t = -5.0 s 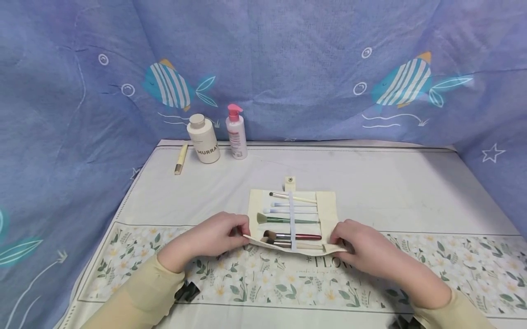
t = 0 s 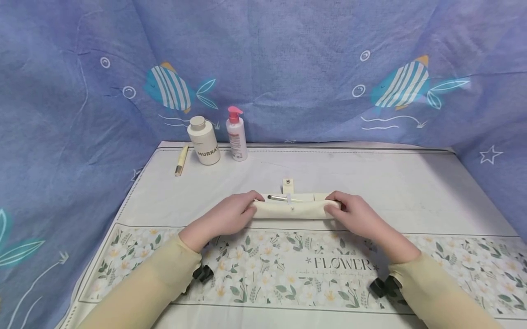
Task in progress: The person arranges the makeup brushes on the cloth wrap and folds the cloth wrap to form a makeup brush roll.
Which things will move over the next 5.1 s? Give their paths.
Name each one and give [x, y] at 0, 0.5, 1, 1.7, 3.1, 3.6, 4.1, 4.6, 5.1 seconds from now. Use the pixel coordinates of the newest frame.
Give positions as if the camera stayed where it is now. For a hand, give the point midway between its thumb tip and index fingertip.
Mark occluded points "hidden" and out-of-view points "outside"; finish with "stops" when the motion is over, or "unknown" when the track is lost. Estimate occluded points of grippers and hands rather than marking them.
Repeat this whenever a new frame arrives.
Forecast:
left hand: [261, 204] [260, 197] [261, 196] [278, 213] [278, 220] unknown
right hand: [325, 208] [326, 201] [324, 198] [306, 199] [291, 180] [289, 188] [289, 192] stops

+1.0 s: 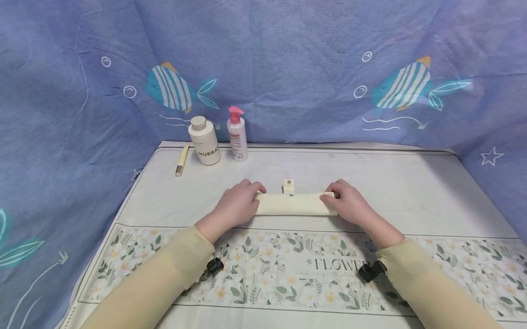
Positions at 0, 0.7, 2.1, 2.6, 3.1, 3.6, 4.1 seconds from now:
left hand: [262, 197] [279, 214] [279, 221] unknown
right hand: [325, 199] [307, 200] [292, 181] [290, 189] [290, 192] stops

